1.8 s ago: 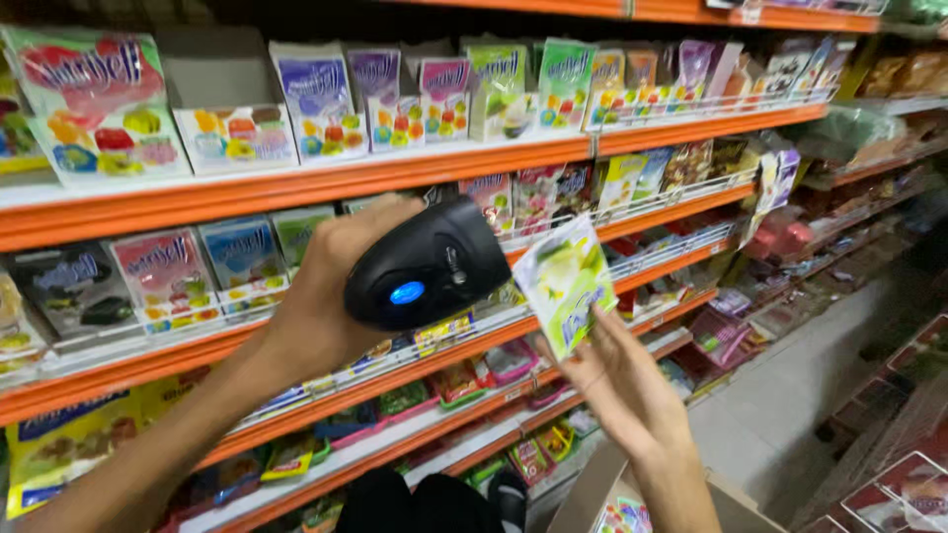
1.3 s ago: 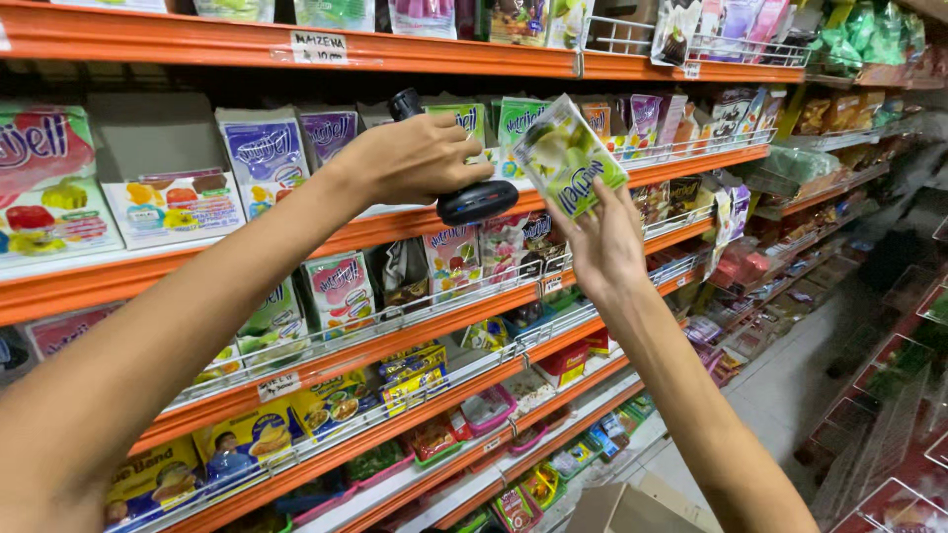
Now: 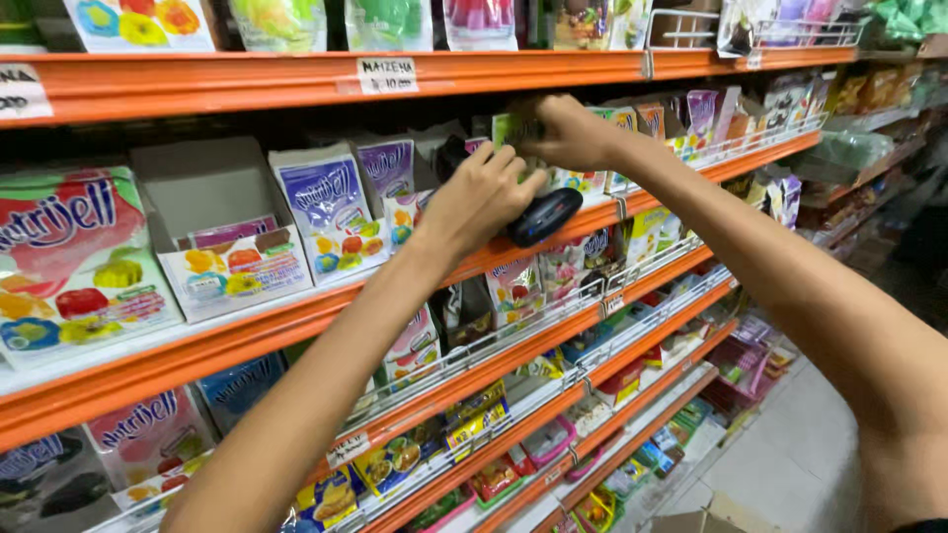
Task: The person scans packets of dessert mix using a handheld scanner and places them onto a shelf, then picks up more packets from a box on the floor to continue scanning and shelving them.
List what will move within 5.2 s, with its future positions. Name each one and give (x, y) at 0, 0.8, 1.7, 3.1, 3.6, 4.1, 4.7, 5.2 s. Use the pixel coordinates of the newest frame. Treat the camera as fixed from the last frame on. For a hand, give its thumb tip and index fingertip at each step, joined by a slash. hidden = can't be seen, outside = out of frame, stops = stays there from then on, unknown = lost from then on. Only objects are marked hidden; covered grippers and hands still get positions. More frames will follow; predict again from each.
black handheld barcode scanner: (542, 216) (535, 223) (659, 414) outside outside outside outside outside
left hand: (521, 189)/(528, 182) (498, 203)/(518, 189) (648, 367)/(650, 369) outside outside outside outside outside
right hand: (523, 140)/(512, 118) (538, 148)/(538, 114) outside outside outside outside outside outside

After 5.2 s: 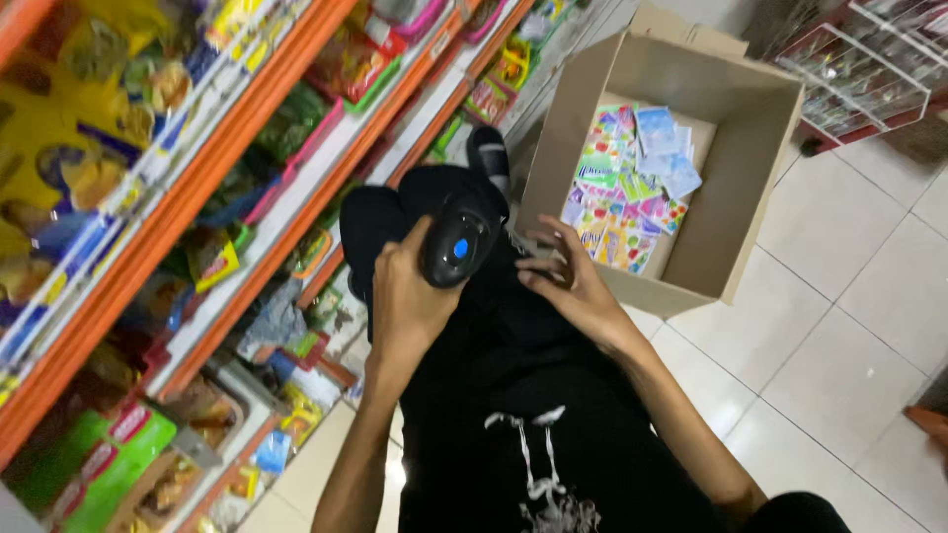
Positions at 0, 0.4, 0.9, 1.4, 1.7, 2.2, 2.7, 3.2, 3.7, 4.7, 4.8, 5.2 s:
black handheld barcode scanner: (458, 241) (405, 271) (385, 273) (430, 253) (445, 253) (389, 140) hidden hidden hidden hidden hidden hidden
light green Nutrijell packet: (530, 249) (474, 258) (458, 259) (462, 216) (464, 184) (423, 38) hidden hidden hidden hidden hidden hidden
left hand: (470, 255)/(447, 227) (428, 297)/(409, 266) (376, 286)/(370, 252) (412, 263)/(417, 219) (414, 267)/(432, 223) (340, 108)/(400, 57) unknown
right hand: (530, 276)/(547, 211) (462, 287)/(459, 262) (456, 278)/(450, 261) (493, 198)/(459, 221) (484, 169)/(467, 140) (450, 90)/(426, 20) unknown

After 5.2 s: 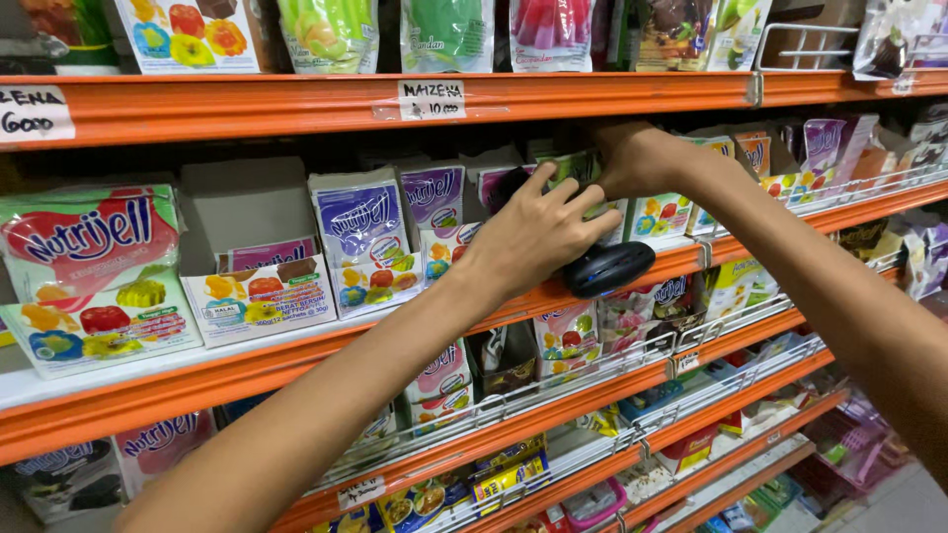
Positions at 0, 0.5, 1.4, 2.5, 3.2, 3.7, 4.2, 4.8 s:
black handheld barcode scanner: (607, 268) (605, 264) outside outside outside outside outside outside
left hand: (576, 231)/(605, 216) (572, 227)/(604, 211) outside outside outside outside outside outside
right hand: (591, 194)/(595, 165) (620, 171)/(618, 148) outside outside outside outside outside outside

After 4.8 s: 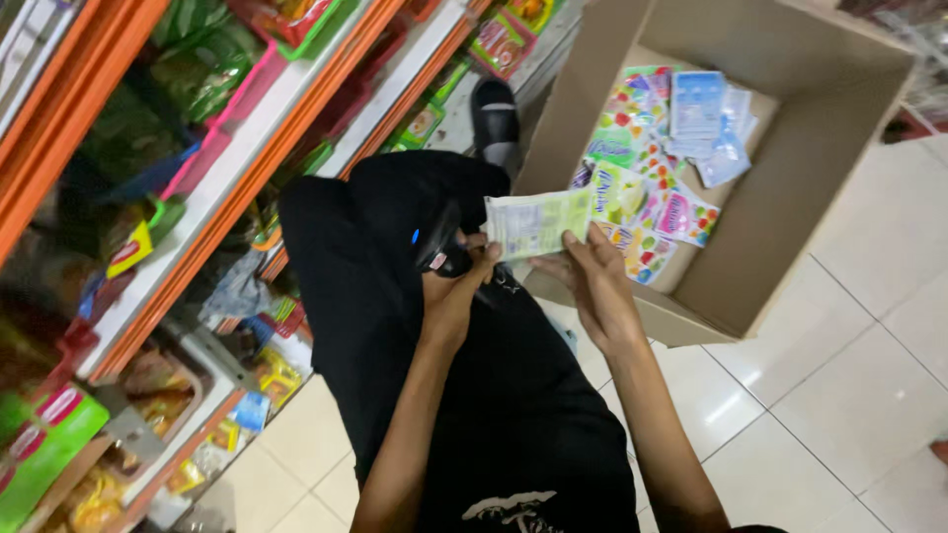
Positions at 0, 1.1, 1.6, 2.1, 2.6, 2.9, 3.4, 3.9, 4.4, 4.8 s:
black handheld barcode scanner: (437, 241) (390, 318) (317, 313) (296, 297) hidden hidden hidden hidden hidden hidden
light green Nutrijell packet: (538, 224) (452, 284) (423, 278) (416, 294) outside hidden hidden hidden hidden hidden
left hand: (498, 250)/(474, 244) (393, 314)/(384, 284) (387, 299)/(373, 298) (346, 296)/(316, 283) unknown
right hand: (568, 233)/(554, 217) (482, 284)/(486, 258) (453, 264)/(449, 253) (437, 301)/(428, 282) outside unknown

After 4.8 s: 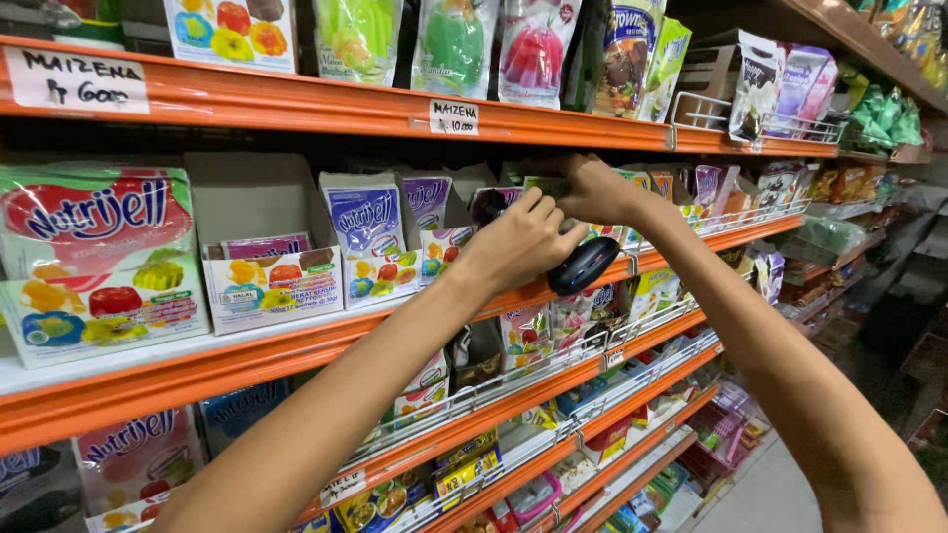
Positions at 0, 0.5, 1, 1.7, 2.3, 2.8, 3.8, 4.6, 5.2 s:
black handheld barcode scanner: (582, 265) (580, 267) (588, 251) outside outside outside outside outside outside
left hand: (559, 238)/(562, 230) (552, 243)/(555, 237) (560, 228)/(571, 218) outside outside outside outside outside outside
right hand: (553, 200)/(541, 168) (553, 202)/(542, 175) (744, 456)/(731, 413) outside outside outside outside outside outside

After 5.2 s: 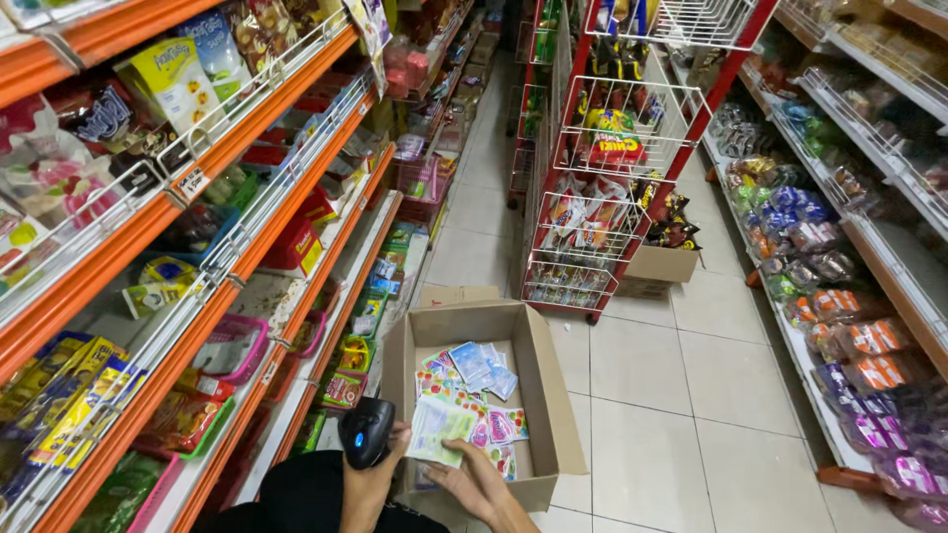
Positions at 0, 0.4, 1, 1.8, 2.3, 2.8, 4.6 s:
black handheld barcode scanner: (366, 431) (382, 436) (403, 461) (375, 445) (364, 451) (318, 410) outside
light green Nutrijell packet: (441, 431) (441, 433) (462, 451) (453, 427) (441, 441) (411, 388) outside
left hand: (404, 435)/(398, 427) (407, 450)/(391, 431) (395, 472)/(386, 424) (374, 457)/(365, 415) (376, 453)/(378, 420) (367, 411)/(347, 388) outside
right hand: (448, 440)/(437, 433) (456, 453)/(440, 439) (443, 463)/(437, 458) (456, 441)/(444, 432) (451, 446)/(443, 426) (444, 393)/(427, 386) outside

